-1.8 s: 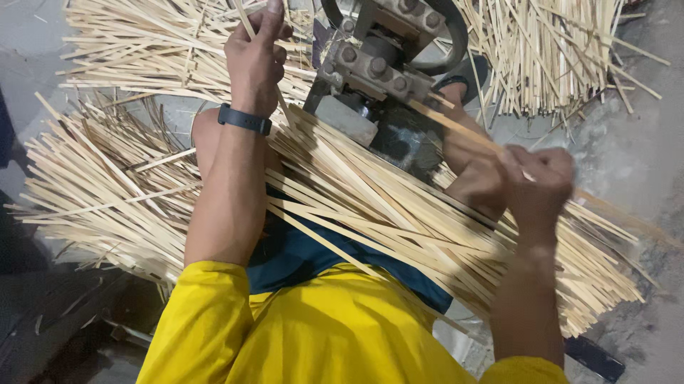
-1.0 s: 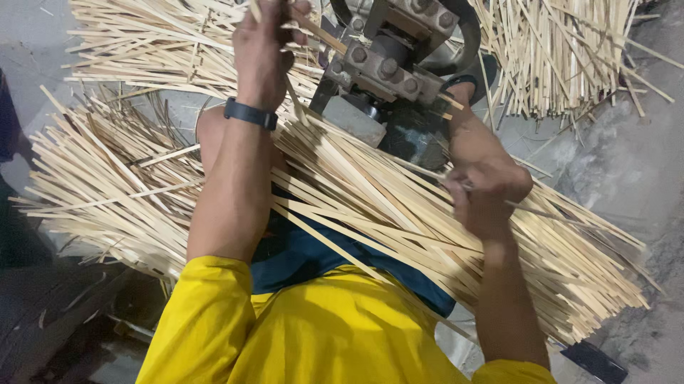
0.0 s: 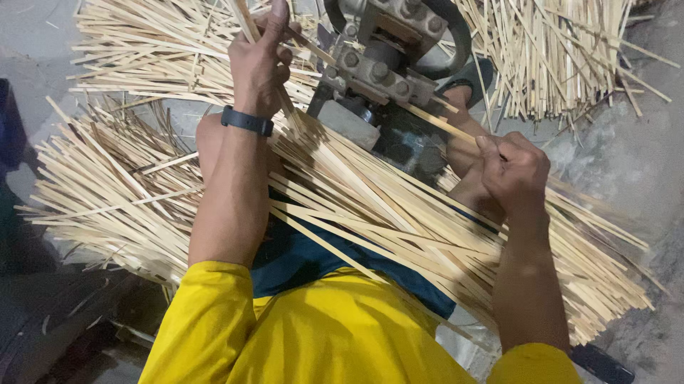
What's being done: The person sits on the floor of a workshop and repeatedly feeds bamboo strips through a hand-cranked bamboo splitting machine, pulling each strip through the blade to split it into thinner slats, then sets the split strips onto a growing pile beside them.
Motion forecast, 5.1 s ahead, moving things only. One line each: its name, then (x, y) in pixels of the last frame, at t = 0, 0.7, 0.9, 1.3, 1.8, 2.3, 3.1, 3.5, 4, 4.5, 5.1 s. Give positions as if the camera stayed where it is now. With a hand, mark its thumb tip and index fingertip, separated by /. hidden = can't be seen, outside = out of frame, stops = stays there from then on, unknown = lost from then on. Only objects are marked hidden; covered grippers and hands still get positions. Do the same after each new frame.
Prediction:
bunch of split bamboo slats: (265, 55) (241, 54) (233, 47) (242, 48) (251, 51) (275, 58) (247, 55) (255, 51) (259, 59) (261, 58) (265, 61)
bamboo strip: (460, 132) (268, 23) hidden hidden hidden hidden hidden hidden hidden hidden hidden
bamboo strip: hidden hidden (483, 203) (514, 188) (522, 171) (381, 89) hidden hidden hidden hidden hidden
bamboo strip: hidden hidden hidden hidden hidden hidden (513, 199) (532, 174) (424, 106) hidden hidden
bamboo strip: hidden hidden hidden hidden hidden hidden hidden hidden (490, 209) (533, 176) (421, 106)
left hand: (278, 12)/(285, 27) (234, 0)/(246, 14) outside/(225, 11) outside/(247, 9) (234, 4)/(259, 7) (281, 11)/(287, 19) (231, 1)/(238, 18) (241, 2)/(260, 19) (250, 4)/(266, 16) (259, 6)/(264, 23) (265, 11)/(262, 26)
right hand: (484, 140)/(487, 145) (435, 192)/(438, 183) (439, 185)/(441, 184) (506, 176)/(507, 186) (518, 164)/(518, 169) (475, 155)/(489, 137) (495, 191)/(498, 187) (523, 157)/(518, 171) (435, 180)/(438, 180) (489, 155)/(497, 152) (408, 194)/(410, 185)

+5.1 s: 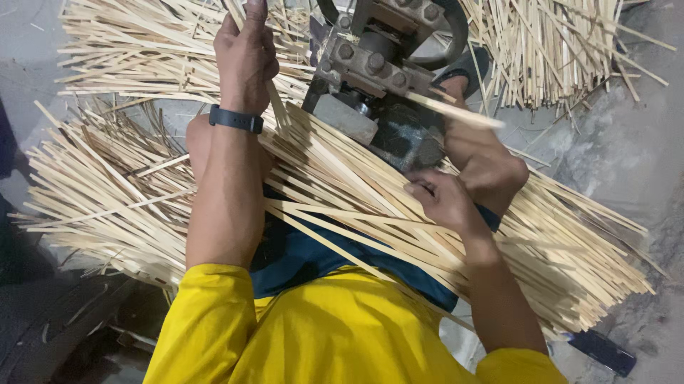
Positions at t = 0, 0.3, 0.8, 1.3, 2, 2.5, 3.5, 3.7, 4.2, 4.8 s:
bunch of split bamboo slats: (256, 58) (254, 57) (257, 59) (252, 62) (255, 61) (221, 74) (245, 61) (245, 63) (245, 59) (227, 56)
bamboo strip: hidden (487, 197) (543, 172) (542, 162) (546, 154) (445, 117) hidden hidden hidden hidden
bamboo strip: hidden hidden hidden hidden hidden hidden hidden (507, 206) (540, 177) (416, 96)
left hand: (255, 5)/(253, 21) (254, 4)/(254, 21) (258, 2)/(255, 22) (256, 5)/(253, 20) (261, 9)/(252, 24) (232, 32)/(232, 48) (246, 11)/(251, 27) (249, 12)/(253, 25) (251, 11)/(254, 27) outside/(215, 0)
right hand: (407, 188)/(408, 179) (425, 176)/(440, 179) (523, 151)/(524, 170) (502, 146)/(512, 143) (531, 143)/(528, 138) (494, 140)/(516, 117) (471, 205)/(474, 193) (483, 203)/(490, 192) (544, 174)/(548, 178) (415, 192)/(419, 183)

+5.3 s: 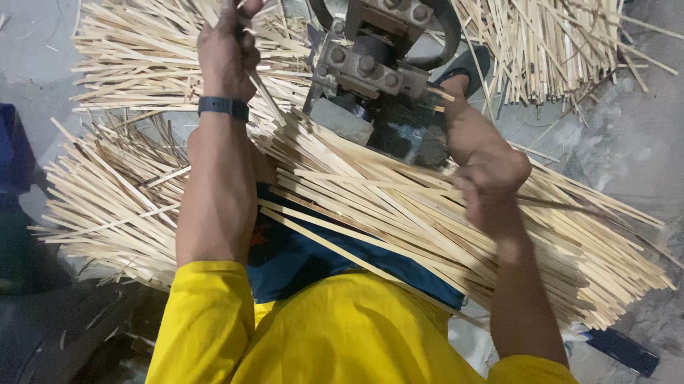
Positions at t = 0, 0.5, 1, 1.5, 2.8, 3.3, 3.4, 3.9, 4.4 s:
bunch of split bamboo slats: (235, 51) (217, 56) (251, 68) (248, 69) (271, 80) (56, 64) (70, 62) (139, 54) (205, 47)
bamboo strip: (502, 196) (526, 161) (413, 104) hidden hidden hidden hidden hidden hidden
bamboo strip: hidden hidden hidden (507, 191) (417, 111) (180, 32) hidden hidden hidden
bamboo strip: hidden hidden hidden hidden (485, 192) (532, 168) (525, 162) (508, 148) (410, 92)
bamboo strip: hidden hidden hidden hidden hidden (475, 182) (475, 182) (475, 182) (489, 185)
left hand: outside/(240, 10) outside/(218, 6) (221, 5)/(252, 18) (227, 7)/(236, 27) (278, 31)/(280, 41) outside/(52, 9) unknown
right hand: (463, 173)/(457, 177) (503, 139)/(504, 140) (413, 205)/(421, 191) (465, 180)/(476, 183) (431, 178)/(439, 175) (538, 171)/(546, 168) (538, 171)/(545, 167) (486, 143)/(489, 139) (427, 179)/(437, 162)

